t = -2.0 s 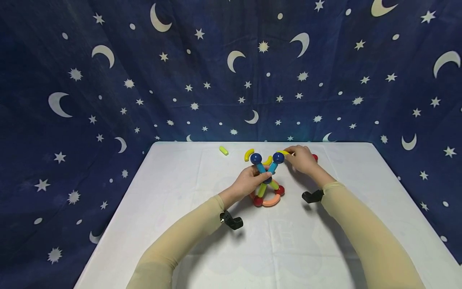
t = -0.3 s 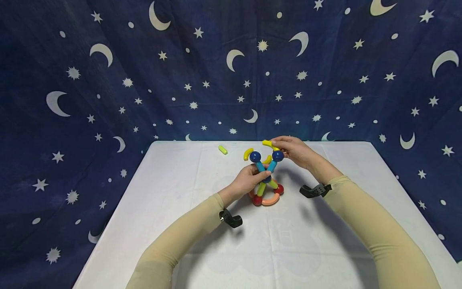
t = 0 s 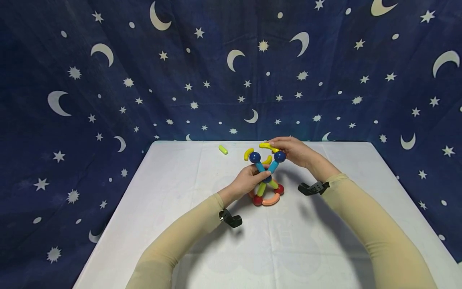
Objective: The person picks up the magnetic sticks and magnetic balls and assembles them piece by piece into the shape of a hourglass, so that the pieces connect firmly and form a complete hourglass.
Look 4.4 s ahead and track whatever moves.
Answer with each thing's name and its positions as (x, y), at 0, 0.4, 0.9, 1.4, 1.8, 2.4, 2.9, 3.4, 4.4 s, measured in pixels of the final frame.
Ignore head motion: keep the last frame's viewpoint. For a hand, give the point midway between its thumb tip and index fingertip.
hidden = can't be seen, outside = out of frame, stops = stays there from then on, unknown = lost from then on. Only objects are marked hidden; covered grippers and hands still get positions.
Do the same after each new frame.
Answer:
yellow curved magnetic stick: (269, 146) (267, 149) (266, 150) (266, 150) (266, 152) (266, 152) (266, 151) (270, 153) (277, 159)
left hand: (273, 171) (272, 170) (272, 169) (272, 169) (272, 170) (268, 177) (264, 199) (254, 193) (228, 149)
right hand: (270, 144) (268, 146) (265, 147) (265, 147) (265, 149) (265, 149) (265, 150) (272, 153) (280, 161)

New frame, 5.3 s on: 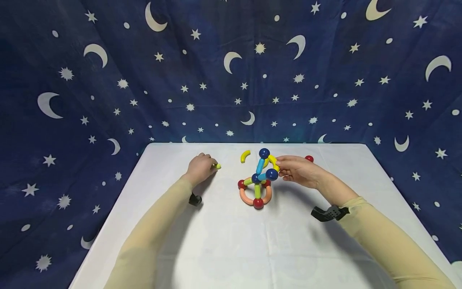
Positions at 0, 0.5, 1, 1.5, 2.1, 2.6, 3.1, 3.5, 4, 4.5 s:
short light green magnetic stick: (217, 166) (219, 181) (220, 190) (220, 188) (237, 172) (246, 170) (251, 171) stops
left hand: (218, 168) (220, 184) (220, 192) (221, 189) (239, 172) (248, 171) (253, 172) (254, 174) (243, 181) (243, 184)

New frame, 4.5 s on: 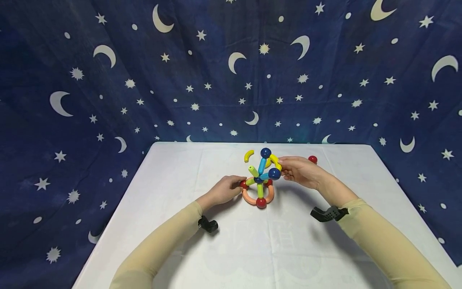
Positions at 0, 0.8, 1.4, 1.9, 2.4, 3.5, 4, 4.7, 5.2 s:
yellow curved magnetic stick: (276, 161) (267, 160) (268, 161) (269, 162) (269, 162) (243, 160) (238, 166) stops
short light green magnetic stick: (253, 172) (250, 178) (250, 178) (250, 178) (250, 179) (262, 177) (261, 172) stops
left hand: (246, 183) (240, 162) (267, 157) (268, 159) (268, 159) (241, 166) (241, 173) stops
right hand: (278, 162) (270, 161) (270, 161) (271, 181) (262, 200) (268, 181) (260, 178) (277, 168) (317, 155)

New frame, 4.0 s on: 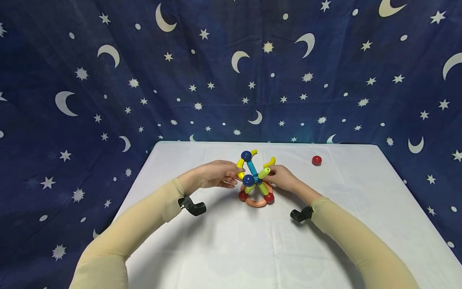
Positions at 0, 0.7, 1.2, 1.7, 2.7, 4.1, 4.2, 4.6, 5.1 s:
red magnetic ball: (317, 161) (317, 161) (317, 161) (316, 161) (317, 161) (288, 158) (284, 159) (274, 164) (271, 165)
right hand: (264, 178) (280, 168) (322, 155) (323, 158) (322, 160) (290, 159) (287, 160) (277, 165) (274, 167)

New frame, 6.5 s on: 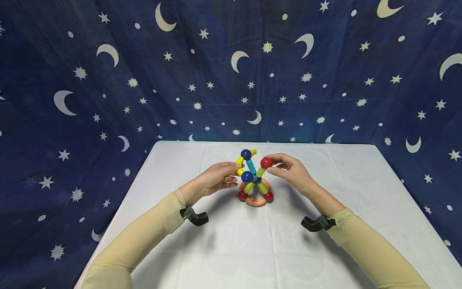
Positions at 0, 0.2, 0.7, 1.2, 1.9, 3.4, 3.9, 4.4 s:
yellow curved magnetic stick: hidden hidden hidden hidden hidden (273, 160) (278, 164) (290, 170)
right hand: (268, 164) (269, 165) (269, 164) (268, 164) (274, 157) (272, 163) (278, 165) (293, 166)

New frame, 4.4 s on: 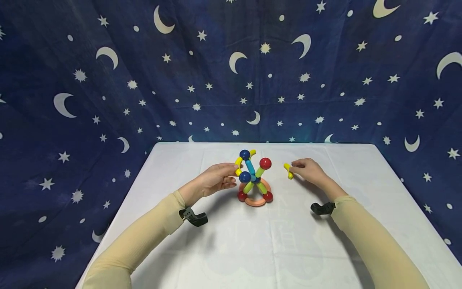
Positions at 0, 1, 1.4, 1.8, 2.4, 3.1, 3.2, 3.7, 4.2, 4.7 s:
yellow curved magnetic stick: (289, 170) (284, 171) (281, 157) (273, 147) (268, 148) (263, 151) stops
right hand: (292, 166) (286, 172) (281, 155) (273, 147) (269, 148) (264, 149) (263, 149) stops

